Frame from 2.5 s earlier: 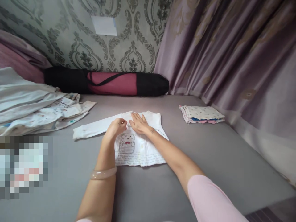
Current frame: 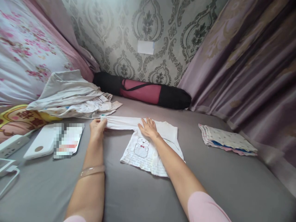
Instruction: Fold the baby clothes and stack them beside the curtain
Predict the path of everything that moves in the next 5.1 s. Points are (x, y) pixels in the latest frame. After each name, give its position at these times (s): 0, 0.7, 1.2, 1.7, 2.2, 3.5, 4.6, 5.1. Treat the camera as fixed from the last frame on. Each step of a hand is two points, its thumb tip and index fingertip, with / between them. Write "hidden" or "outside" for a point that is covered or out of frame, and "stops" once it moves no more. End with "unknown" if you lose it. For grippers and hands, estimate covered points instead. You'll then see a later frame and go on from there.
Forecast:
left hand: (108, 119)/(106, 118) (128, 107)/(129, 108) (143, 113)/(151, 117) (140, 132)/(141, 129) (138, 133)/(140, 129) (139, 131)/(136, 133) unknown
right hand: (139, 124)/(142, 119) (138, 124)/(141, 118) (167, 120)/(154, 121) (161, 124)/(161, 122) (167, 130)/(168, 123) (145, 118)/(138, 116) (144, 127)/(142, 122) (147, 127)/(147, 121)

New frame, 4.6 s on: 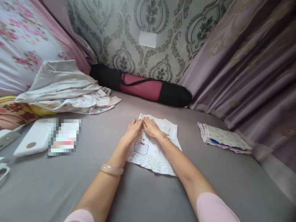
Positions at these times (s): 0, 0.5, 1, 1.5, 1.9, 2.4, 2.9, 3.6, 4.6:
right hand: (144, 124)/(142, 119) (147, 124)/(148, 118) (148, 127)/(149, 121) (136, 121)/(138, 115) (144, 121)/(146, 115) (152, 124)/(155, 118) (162, 126)/(165, 121) (181, 141)/(179, 136) (187, 176)/(181, 171)

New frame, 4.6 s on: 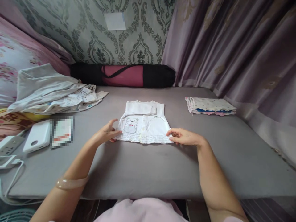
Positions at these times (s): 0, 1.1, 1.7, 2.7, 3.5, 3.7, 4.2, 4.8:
white baby shirt with bear print: (144, 123) (143, 122) (143, 127) (145, 117) stops
left hand: (123, 131)/(119, 121) (117, 135)/(126, 131) (118, 134)/(124, 132) (128, 108)/(127, 112) (125, 111)/(126, 113) (125, 112)/(123, 113) (138, 109)/(139, 108) (136, 109)/(139, 108)
right hand: (169, 140)/(167, 138) (168, 133)/(165, 133) (170, 135)/(166, 134) (166, 110)/(164, 111) (166, 114)/(166, 111) (167, 115)/(166, 114) (154, 109)/(151, 109) (154, 108)/(153, 109)

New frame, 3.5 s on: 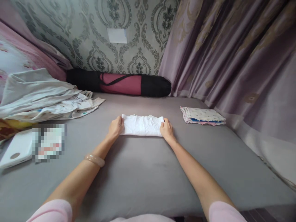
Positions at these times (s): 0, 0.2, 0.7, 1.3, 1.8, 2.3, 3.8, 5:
left hand: (123, 119)/(123, 121) (122, 120)/(120, 121) (135, 118)/(137, 117) (133, 117)/(136, 116) (130, 116)/(131, 115) (145, 124)/(145, 122) (135, 123)/(130, 117) (135, 124)/(130, 118)
right hand: (163, 123)/(163, 120) (164, 124)/(163, 123) (151, 118)/(148, 117) (152, 117)/(150, 117) (155, 117)/(152, 117) (147, 122)/(145, 121) (148, 123)/(151, 117) (154, 123)/(158, 118)

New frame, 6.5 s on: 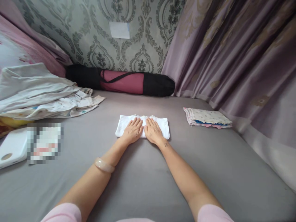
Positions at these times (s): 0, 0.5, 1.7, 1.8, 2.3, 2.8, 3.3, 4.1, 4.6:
white baby shirt with bear print: (143, 126) (143, 127) (144, 127) (144, 127) (144, 127) (144, 127) (143, 126) (144, 126) (144, 133)
left hand: (142, 127)/(142, 121) (133, 117)/(135, 115) (141, 127)/(140, 121) (140, 126)/(139, 119) (131, 121)/(128, 117) (126, 119)/(126, 115) (129, 115)/(126, 115) (123, 125)/(124, 124) (119, 125)/(125, 125)
right hand: (146, 127)/(146, 120) (138, 123)/(141, 116) (153, 124)/(156, 118) (153, 123)/(157, 118) (159, 123)/(164, 118) (162, 121)/(162, 118) (164, 120)/(163, 119) (169, 129)/(166, 128) (169, 132)/(166, 131)

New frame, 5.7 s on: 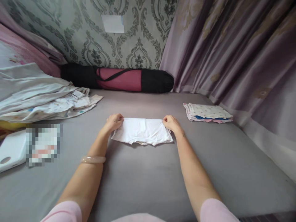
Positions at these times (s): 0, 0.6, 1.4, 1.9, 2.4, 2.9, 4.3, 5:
left hand: (122, 119)/(123, 119) (141, 129)/(140, 121) (132, 123)/(126, 117) (127, 121)/(123, 116) (128, 120)/(125, 114) (142, 129)/(141, 122) (132, 121)/(126, 114) (131, 122)/(124, 116)
right hand: (164, 121)/(163, 121) (143, 129)/(142, 120) (150, 124)/(153, 118) (156, 122)/(159, 117) (159, 119)/(163, 113) (144, 128)/(143, 120) (156, 122)/(159, 115) (158, 122)/(161, 117)

